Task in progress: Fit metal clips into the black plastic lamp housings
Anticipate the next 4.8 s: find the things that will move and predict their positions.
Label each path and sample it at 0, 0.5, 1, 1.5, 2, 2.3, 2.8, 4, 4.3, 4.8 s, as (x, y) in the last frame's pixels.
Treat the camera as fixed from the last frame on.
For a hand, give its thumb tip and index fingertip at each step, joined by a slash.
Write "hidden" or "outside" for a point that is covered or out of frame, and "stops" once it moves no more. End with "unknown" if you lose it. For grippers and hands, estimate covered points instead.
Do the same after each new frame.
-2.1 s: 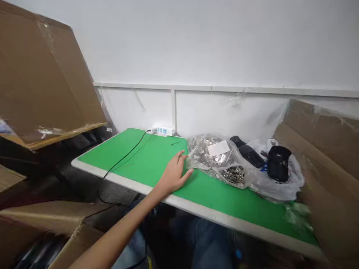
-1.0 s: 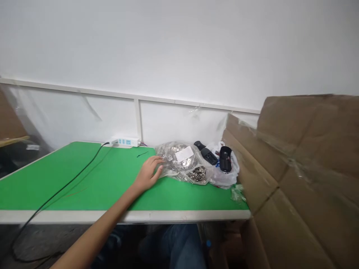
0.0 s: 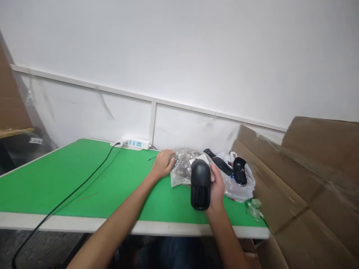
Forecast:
black plastic lamp housing: (200, 185) (190, 162) (187, 159) (175, 156) (166, 153) (166, 155) (166, 154) (166, 156) (164, 154) (167, 159)
small metal clip: hidden hidden hidden hidden hidden hidden hidden (220, 180) (199, 174) (172, 162)
left hand: (173, 158)/(175, 155) (182, 168)/(186, 155) (178, 157)/(182, 160) (171, 154)/(178, 155) (161, 151)/(168, 150) (162, 152)/(170, 150) (162, 152)/(170, 151) (163, 152)/(171, 152) (161, 151)/(169, 151) (161, 153)/(173, 154)
right hand: (211, 166)/(210, 181) (195, 149)/(192, 151) (192, 148)/(188, 152) (183, 156)/(180, 158) (217, 180)/(216, 182) (216, 187)/(213, 180) (214, 185)/(211, 178) (221, 185)/(219, 183) (201, 177)/(198, 174) (176, 163)/(171, 163)

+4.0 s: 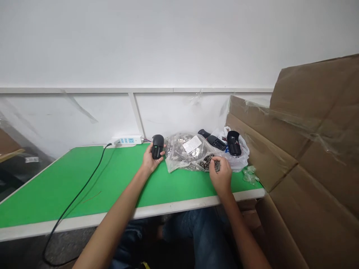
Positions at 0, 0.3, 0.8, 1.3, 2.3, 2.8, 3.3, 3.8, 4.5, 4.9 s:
small metal clip: (213, 158) (190, 157) (162, 152) (161, 155) (161, 159) (162, 156) hidden hidden hidden hidden
left hand: (154, 143)/(162, 142) (151, 143)/(160, 142) (152, 145)/(164, 144) (151, 143)/(163, 143) (152, 141)/(165, 143) (151, 141)/(164, 144) (157, 144)/(167, 143) (158, 145)/(168, 146) (158, 140)/(155, 142) (165, 144)/(154, 141)
right hand: (214, 162)/(212, 161) (192, 159)/(189, 158) (167, 152)/(162, 152) (164, 156)/(160, 156) (164, 159)/(159, 160) (164, 160)/(162, 155) (162, 162)/(159, 161) (163, 163)/(159, 163) (164, 156)/(169, 151) (168, 153)/(171, 151)

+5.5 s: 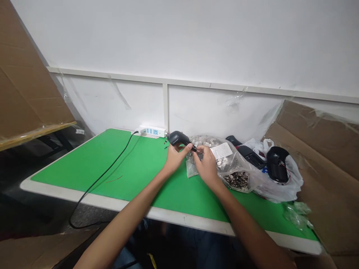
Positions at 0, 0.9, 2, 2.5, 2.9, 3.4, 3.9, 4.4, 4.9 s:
left hand: (193, 145)/(185, 135) (193, 146)/(185, 135) (195, 149)/(188, 143) (196, 149)/(189, 141) (195, 149)/(189, 144) (197, 149)/(189, 138) stops

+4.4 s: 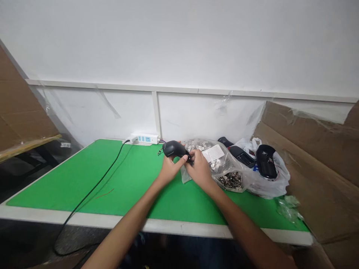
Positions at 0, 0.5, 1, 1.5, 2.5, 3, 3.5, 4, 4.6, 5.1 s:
black plastic lamp housing: (177, 149) (177, 150) (177, 150) (177, 150) (177, 149) (177, 149) (177, 150) (177, 147) (177, 149) (172, 158)
left hand: (189, 156)/(182, 142) (187, 156)/(182, 142) (187, 156)/(182, 142) (187, 156)/(182, 143) (189, 157)/(183, 143) (188, 156)/(182, 143) (189, 157)/(182, 142) (184, 150)/(182, 142) (173, 140)/(182, 144) (168, 153)/(181, 153)
right hand: (186, 159)/(189, 154) (185, 158)/(190, 155) (185, 159)/(189, 155) (185, 158)/(190, 154) (185, 159)/(189, 155) (185, 159)/(190, 155) (185, 159)/(189, 155) (186, 158)/(190, 157) (184, 160)/(188, 155) (178, 168)/(189, 145)

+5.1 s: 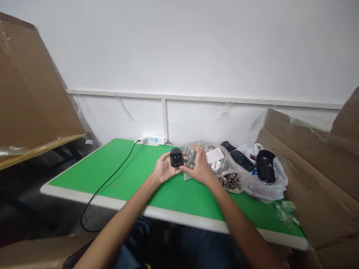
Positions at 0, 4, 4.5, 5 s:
left hand: (173, 153)/(184, 153) outside/(90, 259) (189, 167)/(189, 160) (171, 136)/(175, 136)

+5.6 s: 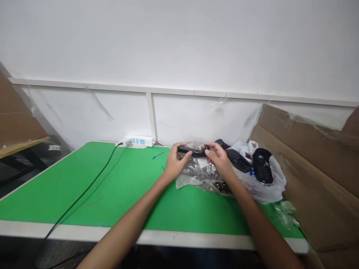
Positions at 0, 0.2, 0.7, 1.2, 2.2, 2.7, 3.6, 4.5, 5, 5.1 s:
black plastic lamp housing: (194, 151) (194, 151) (199, 150) (186, 145) (181, 151) (180, 151) (182, 151) (189, 142) (190, 143) (191, 144)
small metal clip: hidden hidden hidden hidden hidden hidden (202, 148) (197, 158) (196, 160) (196, 161)
left hand: (191, 153)/(186, 146) (189, 151)/(183, 145) (190, 150)/(193, 149) (184, 147)/(184, 142) (177, 144)/(185, 146) (178, 143)/(181, 146) (180, 148)/(182, 145) (193, 153)/(181, 137) (196, 156)/(185, 138) (196, 156)/(187, 139)
right hand: (205, 151)/(204, 146) (200, 157)/(204, 139) (201, 158)/(207, 137) (213, 177)/(215, 170) (228, 185)/(225, 180) (229, 184)/(225, 182) (204, 146)/(205, 146) (198, 157)/(198, 154) stops

